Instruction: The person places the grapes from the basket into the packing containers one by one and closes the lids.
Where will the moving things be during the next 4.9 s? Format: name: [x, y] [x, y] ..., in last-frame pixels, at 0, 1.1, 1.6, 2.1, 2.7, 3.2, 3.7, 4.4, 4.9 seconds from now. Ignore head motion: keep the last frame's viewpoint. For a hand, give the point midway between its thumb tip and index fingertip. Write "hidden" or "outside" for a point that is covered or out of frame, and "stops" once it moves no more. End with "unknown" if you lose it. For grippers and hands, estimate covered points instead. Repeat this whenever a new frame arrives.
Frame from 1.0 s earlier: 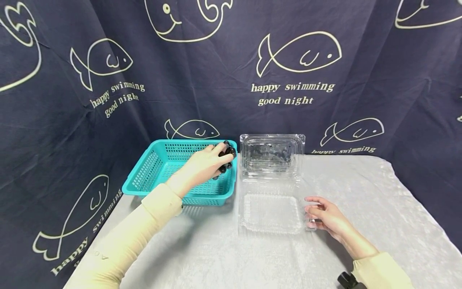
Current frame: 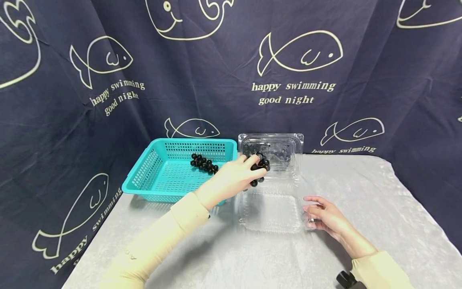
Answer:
large bunch of blue-black grapes: [258, 169] [274, 187] [282, 197] [288, 201] [289, 205] [288, 206] [287, 207] [287, 207] [284, 208]
left hand: [262, 178] [282, 198] [290, 205] [296, 209] [295, 214] [296, 217] [294, 220] [289, 221] [285, 213]

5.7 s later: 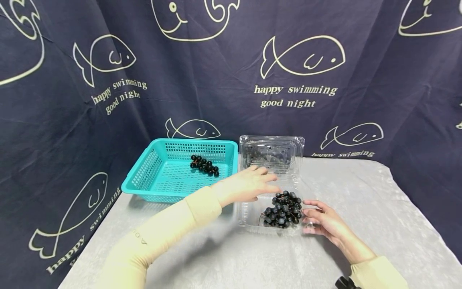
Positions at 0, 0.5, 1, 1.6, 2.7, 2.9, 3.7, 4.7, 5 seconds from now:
left hand: [273, 196] [262, 181] [250, 165] [237, 150] [222, 155] [220, 158] [217, 167] stops

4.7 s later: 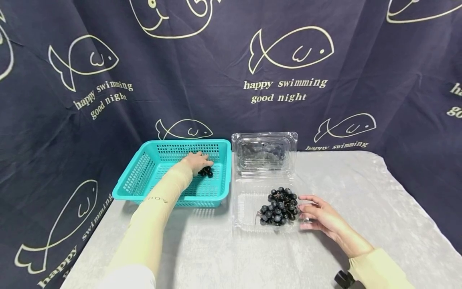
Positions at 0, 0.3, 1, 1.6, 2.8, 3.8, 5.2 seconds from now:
small bunch of glossy black grapes: [203, 168] [202, 167] [199, 165] [198, 163] [205, 160] [218, 162] [239, 177]
left hand: [209, 167] [208, 168] [205, 165] [204, 164] [211, 157] [221, 155] [243, 171]

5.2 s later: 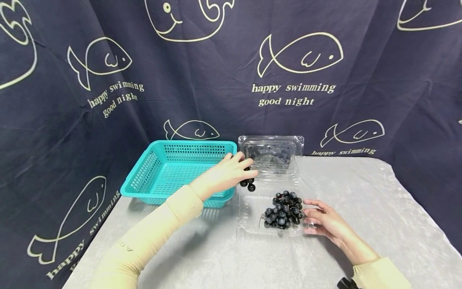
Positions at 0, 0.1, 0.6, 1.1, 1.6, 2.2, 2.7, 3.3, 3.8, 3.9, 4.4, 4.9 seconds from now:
small bunch of glossy black grapes: [246, 178] [248, 180] [253, 188] [256, 194] [260, 199] [262, 203] [261, 208] [258, 211] [258, 212] [257, 212] [255, 211] [253, 210]
left hand: [249, 172] [250, 174] [258, 182] [265, 191] [270, 197] [274, 206] [271, 212] [271, 212] [266, 211] [264, 210] [258, 207] [254, 207]

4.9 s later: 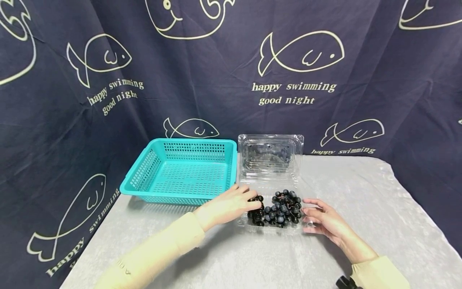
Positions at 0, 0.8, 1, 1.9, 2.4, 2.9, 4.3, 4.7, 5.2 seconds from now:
left hand: [254, 205] [253, 213] [253, 216] [244, 223] stops

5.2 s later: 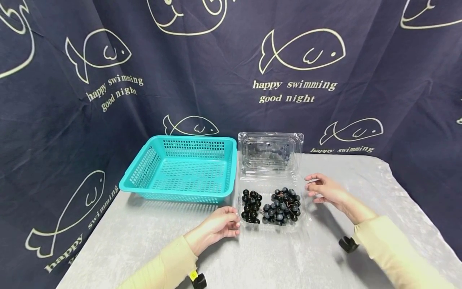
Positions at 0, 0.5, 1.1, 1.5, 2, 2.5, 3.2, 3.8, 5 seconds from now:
right hand: [311, 184] [310, 167] [312, 149] [309, 141] [308, 136] [304, 136] [306, 138] [308, 139] [312, 145]

